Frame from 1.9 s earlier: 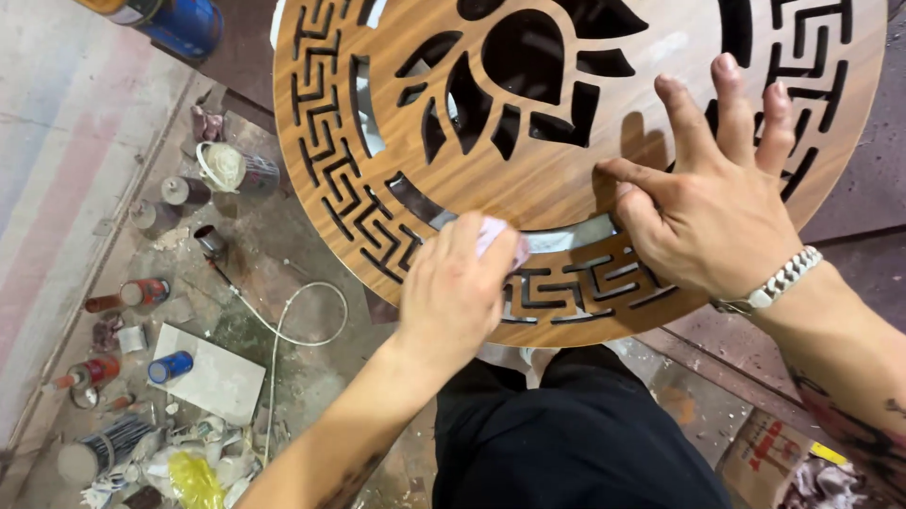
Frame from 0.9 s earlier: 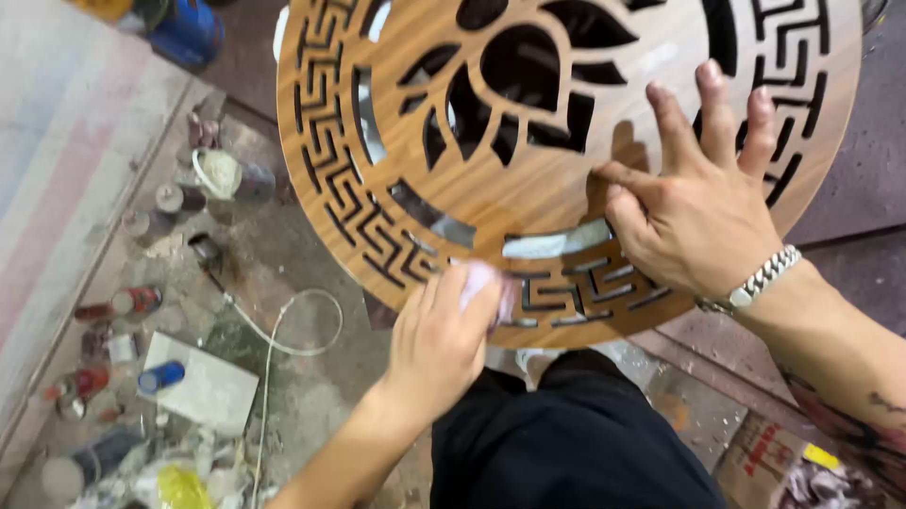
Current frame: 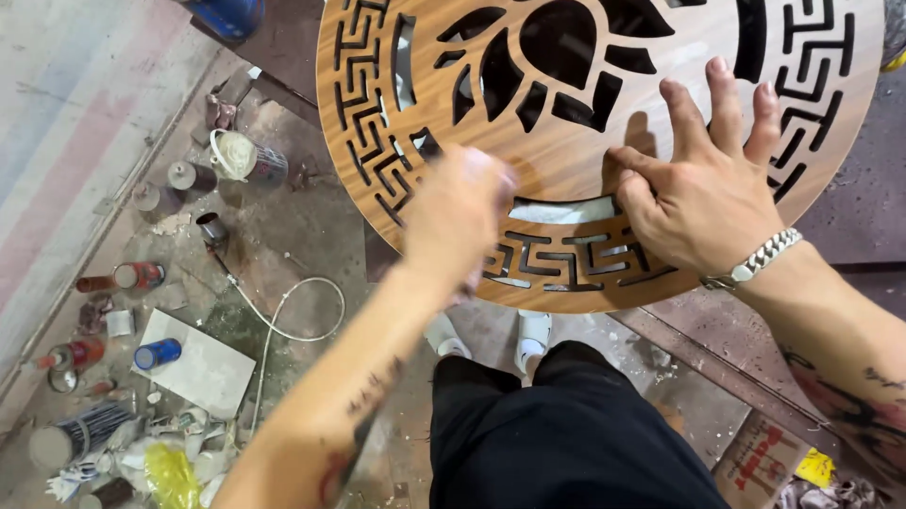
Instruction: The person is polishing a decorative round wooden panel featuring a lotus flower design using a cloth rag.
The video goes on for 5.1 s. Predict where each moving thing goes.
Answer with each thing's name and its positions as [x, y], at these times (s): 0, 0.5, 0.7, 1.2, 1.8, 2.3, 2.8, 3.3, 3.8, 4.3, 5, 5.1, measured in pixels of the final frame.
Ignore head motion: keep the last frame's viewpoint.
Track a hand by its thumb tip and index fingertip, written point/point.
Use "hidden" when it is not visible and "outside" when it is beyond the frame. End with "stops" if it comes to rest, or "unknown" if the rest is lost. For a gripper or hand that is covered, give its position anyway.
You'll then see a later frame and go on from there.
round wooden lotus panel: [595, 73] [591, 69] [589, 64] [587, 60] [555, 77] [534, 87] [539, 85] [536, 87] [508, 101] [544, 81] [553, 69] [548, 74]
brownish-pink cloth rag: [495, 191] [513, 204] [498, 235] [469, 235] [349, 240] [314, 198] [379, 244] [400, 253] [407, 231] [389, 240] [401, 222] [436, 269]
left hand: [490, 189]/[501, 179] [512, 223]/[516, 217] [501, 234]/[509, 229] [465, 236]/[472, 218] [334, 228]/[332, 208] [303, 162]/[312, 148] [340, 206]/[368, 189] [366, 223]/[387, 207] [361, 205]/[377, 187] [371, 229]/[374, 210] [381, 212]/[393, 195] [404, 235]/[414, 215]
right hand: [629, 177]/[620, 142] [629, 176]/[623, 144] [623, 175]/[618, 142] [630, 175]/[624, 144] [557, 191]/[564, 160] [542, 215]/[544, 182] [551, 208]/[559, 185] [566, 211]/[564, 183] [546, 196]/[549, 175] [601, 176]/[588, 134] [601, 170]/[604, 168] [599, 181]/[596, 136]

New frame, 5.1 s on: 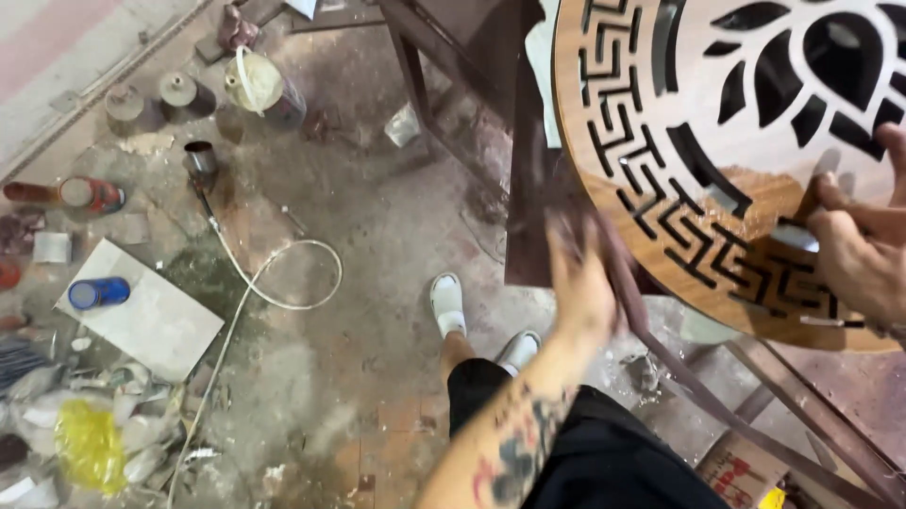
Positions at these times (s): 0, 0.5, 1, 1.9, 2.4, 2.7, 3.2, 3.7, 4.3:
round wooden lotus panel: [813, 78] [816, 83] [807, 72] [824, 58] [827, 68] [817, 66] [822, 77] [828, 94] [809, 65]
brownish-pink cloth rag: [606, 262] [608, 263] [584, 222] [591, 197] [602, 222] [580, 191] [588, 215] [599, 249] [604, 238]
left hand: [585, 213]/[581, 193] [589, 216]/[597, 204] [568, 190]/[569, 167] [578, 162]/[585, 153] [582, 183]/[584, 166] [567, 159]/[570, 139] [575, 178]/[576, 159] [583, 204]/[582, 186] [577, 200]/[584, 183]
right hand: [833, 207]/[844, 158] [841, 199]/[867, 138] [824, 197]/[847, 129] [841, 179]/[870, 129] [838, 190]/[885, 122] [834, 203]/[839, 160] [841, 210]/[857, 155] [847, 219]/[879, 149] [812, 192]/[811, 167]

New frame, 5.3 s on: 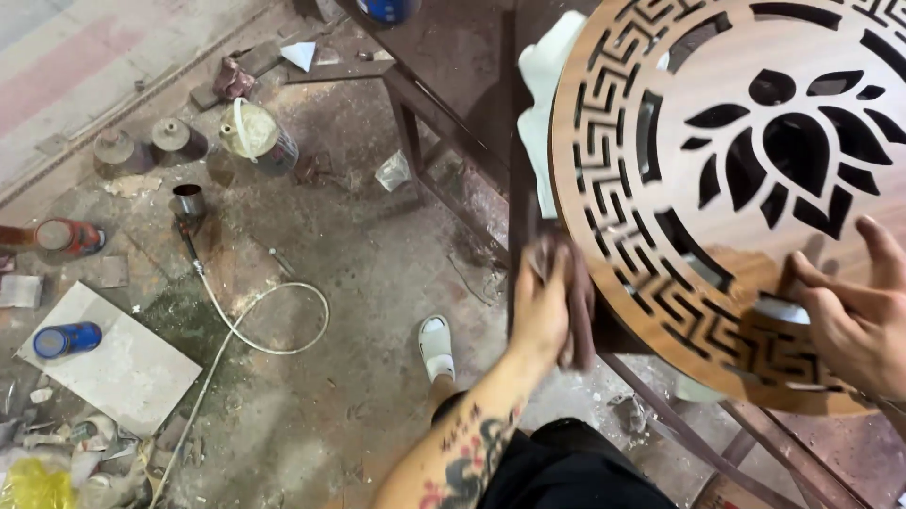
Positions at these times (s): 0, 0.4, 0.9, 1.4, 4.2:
round wooden lotus panel: [793, 156] [816, 187] [817, 169] [818, 150] hidden
brownish-pink cloth rag: [566, 290] [551, 245] [574, 312] [601, 251] [602, 264]
left hand: [561, 253]/[571, 245] [543, 188]/[557, 187] [560, 258]/[577, 253] [569, 187]/[581, 184] [588, 240]/[590, 231]
right hand: [812, 285]/[799, 266] [847, 323]/[824, 329] unknown

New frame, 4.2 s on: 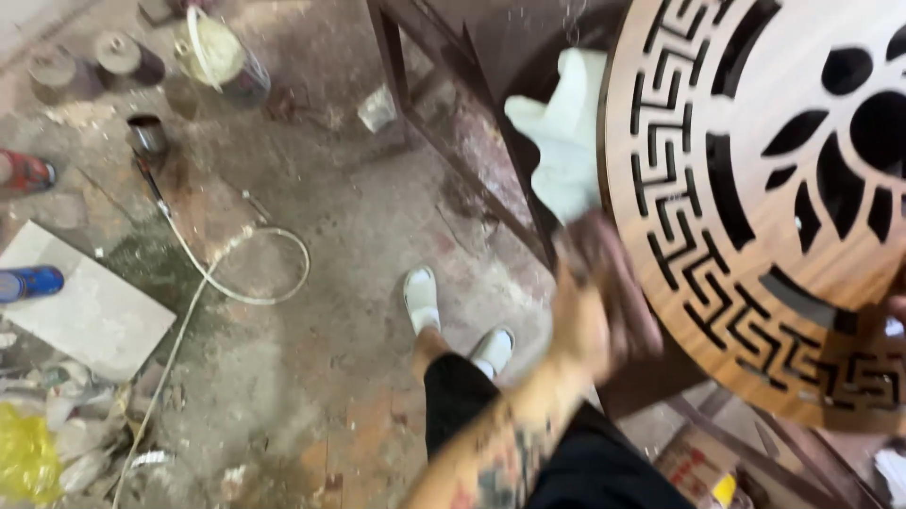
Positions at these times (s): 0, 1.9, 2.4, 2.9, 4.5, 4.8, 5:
round wooden lotus panel: hidden hidden hidden outside [875, 202] [852, 192] [830, 214]
brownish-pink cloth rag: [614, 283] [626, 318] [609, 262] [489, 269] [451, 81] outside outside
left hand: [603, 258]/[602, 242] [621, 250]/[634, 265] [603, 204]/[615, 222] [473, 235]/[496, 245] [452, 17]/[505, 45] outside outside

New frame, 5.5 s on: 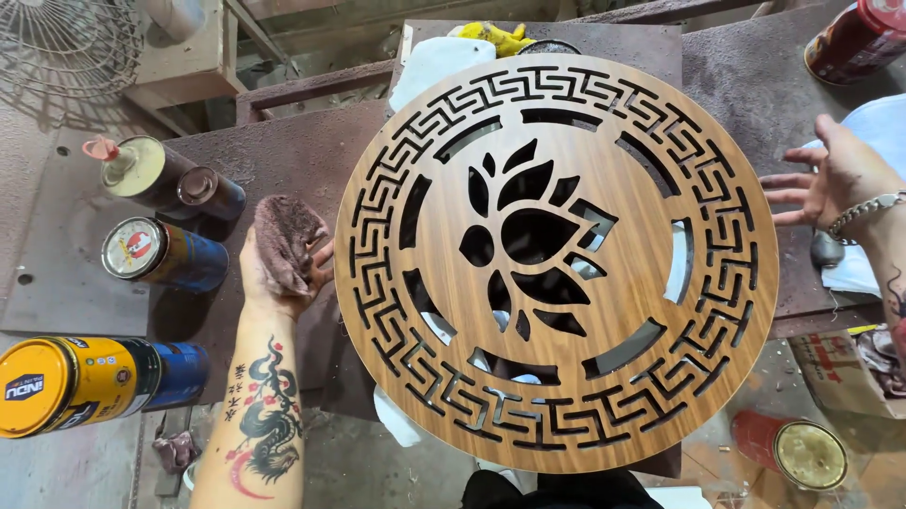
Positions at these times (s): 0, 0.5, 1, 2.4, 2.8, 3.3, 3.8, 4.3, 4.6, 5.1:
round wooden lotus panel: [552, 252] [552, 254] [543, 246] [526, 202] [532, 199] [525, 200] [519, 200] [515, 196] [508, 189] [506, 196]
brownish-pink cloth rag: [287, 245] [285, 258] [243, 319] [402, 497] outside [377, 457] [394, 462] outside outside [452, 482]
left hand: [256, 224]/[302, 210] [260, 230]/[298, 222] [200, 315]/[218, 286] [385, 493]/[374, 471] [412, 500]/[398, 478] [372, 463]/[364, 435] [395, 479]/[383, 444] outside/[425, 488] outside/[415, 477] [437, 489]/[421, 448]
right hand: [823, 117]/[780, 153] [825, 95]/[794, 129] [747, 106]/[750, 109] [463, 344]/[433, 311] [477, 360]/[449, 315] [464, 353]/[443, 311] [457, 352]/[438, 314] [453, 350]/[437, 299] [459, 349]/[439, 308] [457, 341]/[438, 310]

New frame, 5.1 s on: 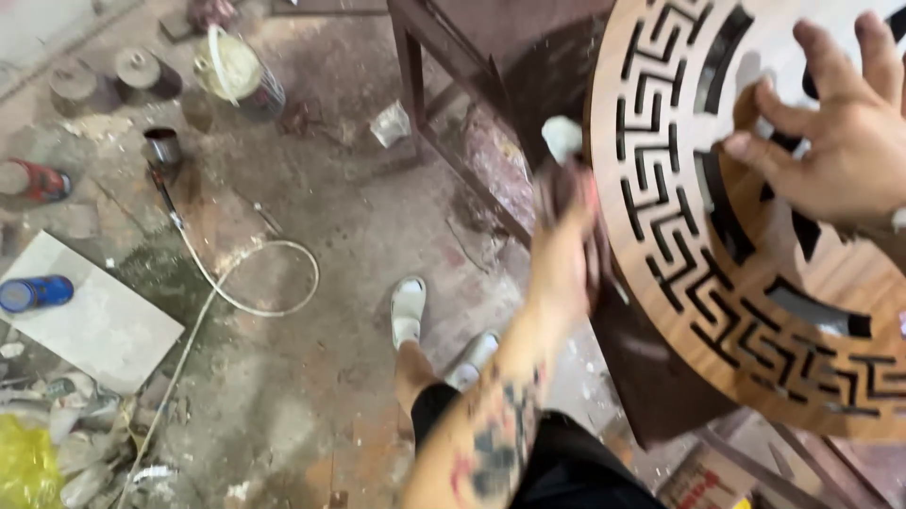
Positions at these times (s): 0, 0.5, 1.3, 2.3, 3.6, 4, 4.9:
round wooden lotus panel: [849, 127] [852, 124] [834, 117] [834, 105] [834, 117] [833, 127] [843, 126]
brownish-pink cloth rag: [578, 223] [588, 251] [570, 203] [574, 187] [576, 203] [573, 152] [589, 249]
left hand: [587, 205]/[575, 177] [593, 210]/[591, 195] [582, 164]/[589, 149] [569, 173]/[584, 155] [578, 183]/[580, 157] [572, 138]/[575, 118] [588, 218]/[606, 208]

